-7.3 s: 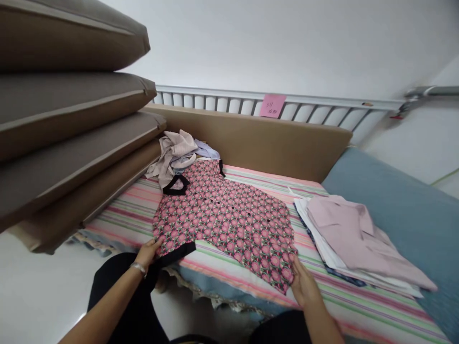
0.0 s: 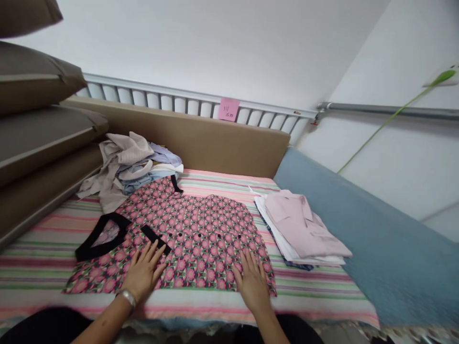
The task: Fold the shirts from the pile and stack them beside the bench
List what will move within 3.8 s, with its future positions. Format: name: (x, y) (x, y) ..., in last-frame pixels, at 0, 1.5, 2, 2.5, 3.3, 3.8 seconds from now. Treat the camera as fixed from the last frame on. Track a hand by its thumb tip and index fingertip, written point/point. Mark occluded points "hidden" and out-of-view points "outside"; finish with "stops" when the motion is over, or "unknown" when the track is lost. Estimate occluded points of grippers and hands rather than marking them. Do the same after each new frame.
pink floral shirt with black collar: (183, 239) (175, 242) (174, 243) (177, 241) (178, 241) (181, 242)
left hand: (164, 268)/(165, 250) (164, 268)/(165, 249) (244, 291)/(244, 265) (266, 319)/(270, 293) stops
right hand: (237, 271)/(240, 255) (248, 243)/(250, 246) (249, 243)/(249, 236) (245, 242)/(243, 236) (243, 242)/(241, 239) (243, 238)/(242, 238)

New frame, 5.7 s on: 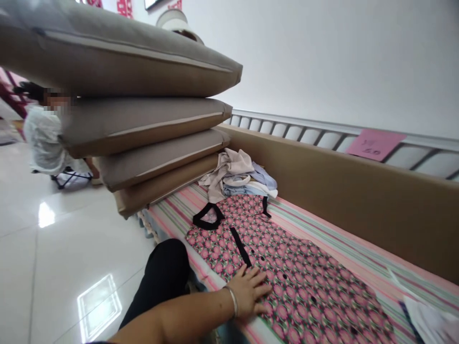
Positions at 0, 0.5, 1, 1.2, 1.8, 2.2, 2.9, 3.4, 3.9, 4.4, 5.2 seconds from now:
pink floral shirt with black collar: (269, 263) (267, 263) (270, 267) (272, 266) (268, 265) (266, 252) (264, 265) (260, 270) (260, 271) (254, 266) (250, 264)
left hand: (269, 311)/(272, 285) (214, 255)/(212, 237) unknown

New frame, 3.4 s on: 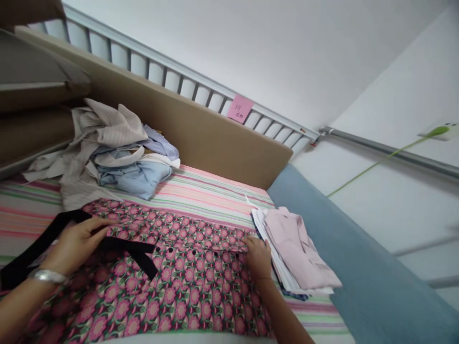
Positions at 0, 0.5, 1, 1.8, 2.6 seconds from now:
pink floral shirt with black collar: (169, 272) (168, 272) (160, 273) (155, 273) (165, 276)
left hand: (110, 229)/(115, 223) (107, 225)/(111, 222) (103, 230)/(105, 230) (121, 260)/(131, 241) (118, 235)/(126, 231)
right hand: (249, 249)/(241, 243) (254, 250)/(245, 244) (228, 230)/(232, 221) (247, 265)/(240, 253) (252, 250)/(247, 247)

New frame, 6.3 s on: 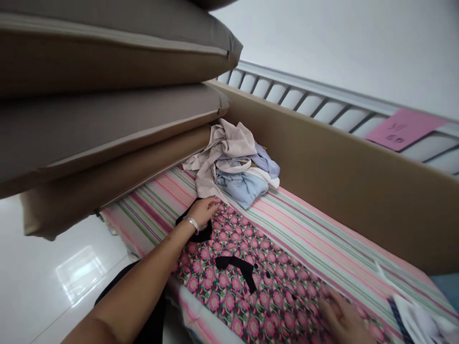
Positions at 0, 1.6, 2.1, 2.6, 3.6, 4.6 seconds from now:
pink floral shirt with black collar: (255, 279) (261, 292) (273, 311) (279, 308) (241, 274) (239, 262)
left hand: (219, 207)/(221, 204) (250, 266)/(253, 248) (298, 286)/(295, 263) (319, 299)/(311, 275) outside (292, 278)/(290, 257)
right hand: (304, 289)/(303, 278) outside unknown

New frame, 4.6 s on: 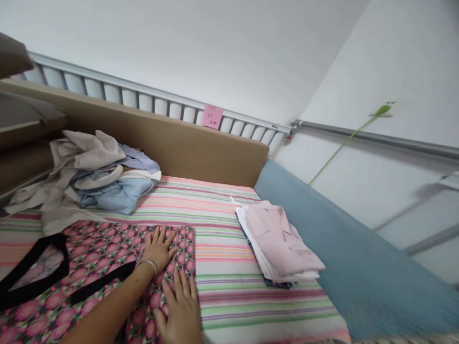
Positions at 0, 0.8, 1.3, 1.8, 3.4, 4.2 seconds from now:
pink floral shirt with black collar: (108, 277) (125, 281) (115, 290) (137, 285) (154, 285) (184, 291)
left hand: (175, 248)/(174, 232) (36, 286)/(38, 267) outside (96, 268)/(101, 266) (126, 308)/(119, 312) (117, 280)/(114, 277)
right hand: (155, 314)/(163, 281) (157, 310)/(164, 282) outside/(115, 303) (162, 275)/(154, 265) (182, 299)/(184, 293) outside/(219, 340)

